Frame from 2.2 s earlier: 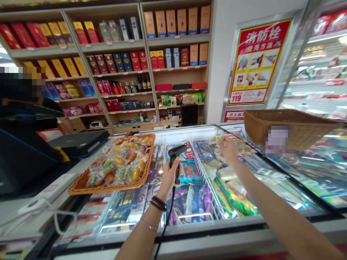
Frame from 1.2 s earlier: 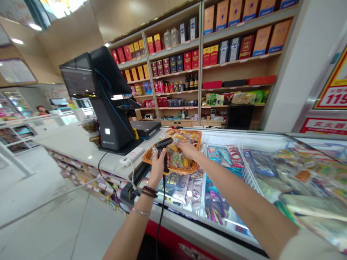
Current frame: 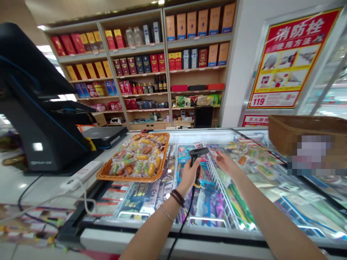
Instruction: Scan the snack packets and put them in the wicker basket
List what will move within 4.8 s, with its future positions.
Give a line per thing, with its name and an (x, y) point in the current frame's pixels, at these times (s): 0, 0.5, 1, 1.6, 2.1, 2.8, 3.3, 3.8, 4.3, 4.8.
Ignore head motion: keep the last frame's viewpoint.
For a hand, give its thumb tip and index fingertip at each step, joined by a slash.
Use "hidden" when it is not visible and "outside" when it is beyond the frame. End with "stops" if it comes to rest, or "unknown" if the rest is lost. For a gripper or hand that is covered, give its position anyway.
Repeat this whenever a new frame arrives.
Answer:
black handheld barcode scanner: (197, 155) (197, 158) (202, 160) (197, 157) (184, 150) (132, 154) (138, 154) (192, 153) (196, 158) (197, 158)
clear packet with orange-brown pastry: (214, 153) (214, 151) (214, 151) (227, 150) (238, 153) stops
clear packet with yellow pastry: hidden hidden hidden hidden hidden (155, 151) (172, 141) (204, 154) (207, 149) (207, 152)
left hand: (202, 155)/(198, 165) (202, 160)/(197, 169) (207, 164)/(200, 172) (202, 159)/(196, 168) (189, 151)/(186, 162) (135, 153)/(135, 165) (143, 152)/(142, 164) (197, 153)/(193, 164) (201, 161)/(194, 170) (201, 161)/(195, 170)
right hand: (214, 145)/(216, 150) (212, 145)/(212, 150) (211, 145)/(213, 148) (222, 144)/(228, 148) (240, 149)/(237, 145) (155, 153)/(156, 150) (167, 139)/(170, 139) (201, 146)/(207, 149) stops

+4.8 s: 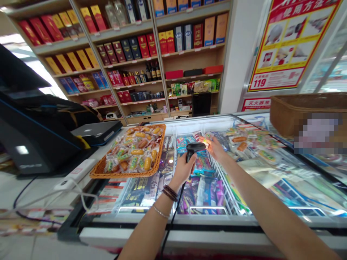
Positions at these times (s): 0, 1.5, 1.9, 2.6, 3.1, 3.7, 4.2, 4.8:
black handheld barcode scanner: (194, 149) (210, 139) (161, 132) (121, 149) (153, 139) (193, 146) stops
clear packet with orange pastry: hidden hidden hidden (146, 145) (184, 141) (205, 139) stops
left hand: (199, 152)/(193, 161) (218, 136)/(211, 148) (167, 132)/(166, 143) (121, 147)/(129, 157) (157, 139)/(158, 150) (197, 147)/(193, 157) (199, 148)/(194, 157) (200, 149)/(194, 158)
right hand: (200, 136)/(207, 136) (257, 135)/(258, 129) (186, 129)/(184, 121) (149, 146)/(146, 146) (182, 136)/(183, 141) (203, 135)/(204, 137) (204, 136)/(204, 136) (202, 138)/(205, 136)

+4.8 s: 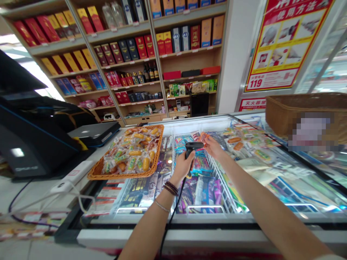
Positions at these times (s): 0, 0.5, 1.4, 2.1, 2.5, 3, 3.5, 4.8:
black handheld barcode scanner: (192, 147) (189, 147) (192, 148) (197, 142) (191, 136) (125, 146) (129, 152) (187, 142)
clear packet with orange pastry: (203, 139) (203, 137) (203, 138) (226, 136) hidden hidden hidden hidden
clear snack packet with green label: hidden hidden hidden hidden hidden hidden (150, 152) (202, 144)
left hand: (197, 149)/(192, 158) (193, 149)/(188, 158) (197, 150)/(191, 159) (203, 143)/(198, 152) (199, 134)/(195, 147) (130, 144)/(131, 157) (134, 149)/(134, 163) (191, 143)/(189, 153)
right hand: (200, 138)/(202, 136) (198, 140)/(203, 135) (198, 139)/(202, 135) (215, 134)/(219, 135) (238, 130)/(235, 125) (154, 145)/(153, 142) (153, 161)/(152, 155) (204, 141)/(206, 141)

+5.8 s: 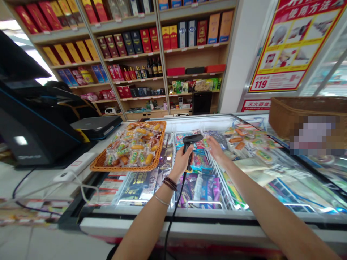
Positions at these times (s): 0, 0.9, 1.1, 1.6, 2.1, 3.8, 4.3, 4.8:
black handheld barcode scanner: (191, 141) (197, 135) (173, 132) (128, 141) (127, 141) (187, 142) (186, 139) (196, 135)
clear packet with brown pastry: hidden hidden hidden (154, 146) (153, 142) (199, 145) (215, 136) hidden
left hand: (196, 143)/(191, 152) (204, 135)/(199, 146) (178, 130)/(176, 142) (131, 137)/(134, 151) (132, 138)/(135, 151) (192, 143)/(187, 152) (192, 139)/(188, 150) (201, 134)/(197, 146)
right hand: (202, 139)/(204, 139) (240, 126)/(242, 126) (212, 125)/(214, 125) (156, 154)/(153, 153) (156, 146)/(153, 146) (197, 144)/(198, 138) (204, 137)/(208, 134) (252, 133)/(253, 127)

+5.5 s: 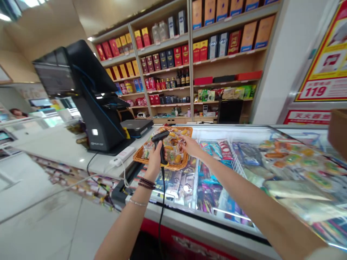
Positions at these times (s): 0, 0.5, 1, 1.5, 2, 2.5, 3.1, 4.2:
black handheld barcode scanner: (159, 139) (159, 144) (157, 145) (201, 140) (211, 149) (215, 151) (220, 152) (225, 143)
clear snack packet with green label: hidden hidden (170, 145) (219, 152) (229, 153) (229, 155) (231, 156) hidden
left hand: (165, 138)/(163, 149) (163, 143)/(162, 154) (159, 141)/(160, 153) (205, 140)/(201, 151) (217, 149)/(213, 159) (221, 152)/(216, 160) (226, 155)/(218, 163) (231, 143)/(226, 154)

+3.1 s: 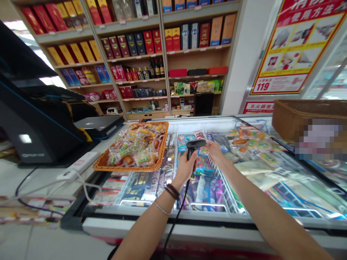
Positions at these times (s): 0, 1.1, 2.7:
black handheld barcode scanner: (195, 146) (199, 137) (167, 139)
left hand: (200, 149)/(194, 157) (204, 136)/(200, 147) (172, 140)/(170, 150)
right hand: (196, 143)/(200, 141) (238, 130)/(238, 124) (179, 138)/(184, 141)

